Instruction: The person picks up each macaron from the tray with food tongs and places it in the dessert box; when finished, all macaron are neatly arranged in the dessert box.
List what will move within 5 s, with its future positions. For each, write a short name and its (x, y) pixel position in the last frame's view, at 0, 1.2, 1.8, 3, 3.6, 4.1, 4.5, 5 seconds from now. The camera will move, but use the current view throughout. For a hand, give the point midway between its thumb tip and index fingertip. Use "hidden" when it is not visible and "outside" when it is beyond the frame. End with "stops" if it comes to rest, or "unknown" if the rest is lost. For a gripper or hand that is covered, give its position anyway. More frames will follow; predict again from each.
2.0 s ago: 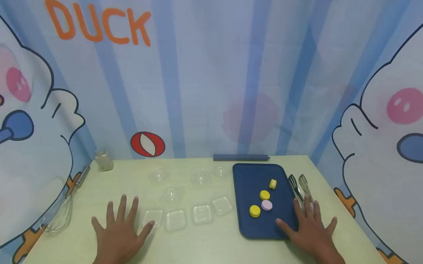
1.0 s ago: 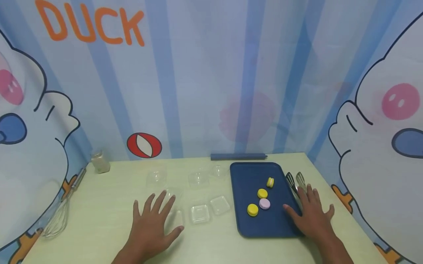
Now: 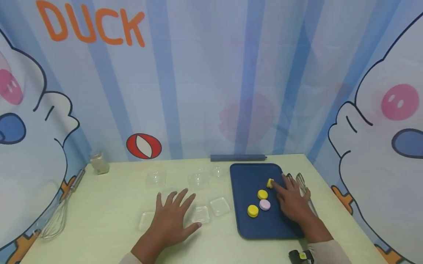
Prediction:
metal food tongs: (302, 189) (300, 191) (300, 191) (299, 191) (296, 194) (294, 194) (294, 193) (291, 193)
yellow macaron: (270, 183) (280, 186) (280, 186) (280, 186) (280, 186) (280, 185) (280, 184) (277, 182)
left hand: (199, 202) (214, 199) stops
right hand: (270, 183) (296, 192) (296, 193) (293, 191) (291, 193) (290, 194) (289, 194) (285, 190)

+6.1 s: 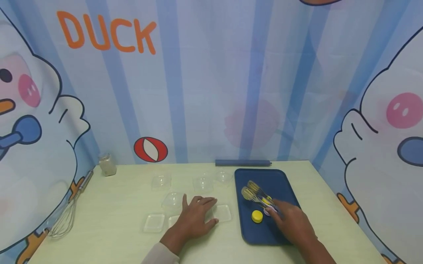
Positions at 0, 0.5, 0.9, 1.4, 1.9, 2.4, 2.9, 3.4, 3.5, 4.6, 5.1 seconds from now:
metal food tongs: (264, 202) (252, 206) (245, 209) (239, 212) (239, 213) (239, 213) (238, 213) (242, 211) (243, 210) (267, 204) (277, 203)
yellow macaron: (250, 192) (237, 198) (229, 203) (224, 208) (223, 208) stops
left hand: (216, 203) (217, 203) (217, 203) (217, 203) (217, 204) (217, 203) (217, 204) (215, 202) (214, 202) (199, 205) (199, 205)
right hand: (265, 200) (253, 205) (246, 208) (241, 211) (240, 212) (240, 212) (240, 212) (242, 211) (244, 210) (266, 203) (275, 202)

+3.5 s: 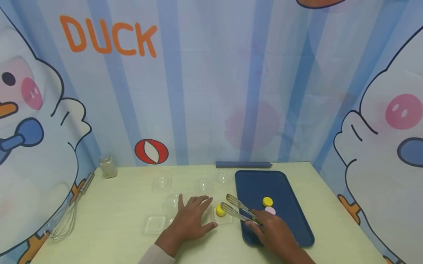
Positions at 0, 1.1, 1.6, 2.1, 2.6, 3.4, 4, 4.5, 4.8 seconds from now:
metal food tongs: (244, 212) (267, 205) (278, 204) (280, 204) (281, 205) (281, 206) (280, 205) (278, 204) (275, 203)
left hand: (214, 203) (200, 207) stops
right hand: (245, 212) (267, 204) (276, 203) (278, 205) (277, 205) (277, 206) (276, 205) (275, 204) (272, 202)

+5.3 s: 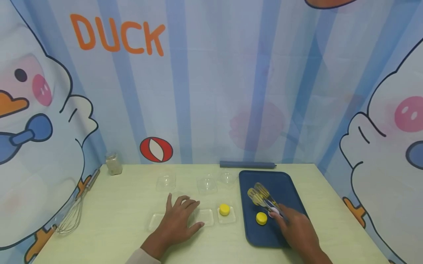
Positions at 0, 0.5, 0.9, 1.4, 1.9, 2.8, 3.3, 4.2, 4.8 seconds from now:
metal food tongs: (270, 204) (252, 205) (238, 208) (227, 210) (220, 212) (218, 214) (217, 216) (217, 216) (225, 214)
yellow macaron: (258, 197) (242, 198) (228, 201) (217, 206) (209, 209) (207, 212) (206, 214) stops
right hand: (269, 204) (254, 206) (241, 207) (231, 209) (224, 210) (221, 212) (219, 213) (221, 214) (229, 213)

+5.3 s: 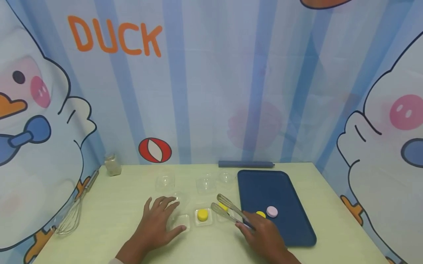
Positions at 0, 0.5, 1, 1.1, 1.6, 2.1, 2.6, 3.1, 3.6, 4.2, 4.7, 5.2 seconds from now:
metal food tongs: (233, 212) (247, 210) (265, 209) (268, 210) (275, 214) (275, 216) (275, 217) (276, 217) (274, 215) (268, 212) (256, 208) (229, 204)
yellow macaron: (260, 215) (260, 215) (260, 215) (260, 215) (260, 215) (260, 215) (260, 217) (260, 216) (259, 213) (254, 209) (243, 203) (218, 201)
right hand: (237, 213) (249, 210) (266, 208) (268, 210) (272, 214) (272, 215) (272, 216) (271, 216) (271, 214) (267, 210) (255, 204) (233, 202)

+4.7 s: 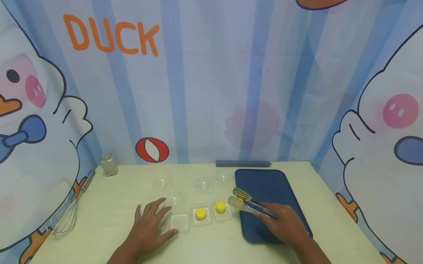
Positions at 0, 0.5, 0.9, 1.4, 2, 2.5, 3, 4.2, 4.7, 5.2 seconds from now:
metal food tongs: (253, 206) (226, 203) (210, 208) (195, 213) (192, 216) (190, 218) (191, 218) (207, 213) (229, 209) (256, 207)
yellow macaron: (240, 202) (216, 200) (199, 205) (183, 213) (180, 217) (179, 219) stops
left hand: (178, 212) (178, 212) (178, 212) (178, 212) (178, 212) (178, 211) (178, 211) (171, 211) (163, 209) (161, 211)
right hand: (252, 203) (230, 201) (216, 205) (202, 211) (199, 213) (197, 215) (196, 215) (212, 210) (231, 210) (256, 207)

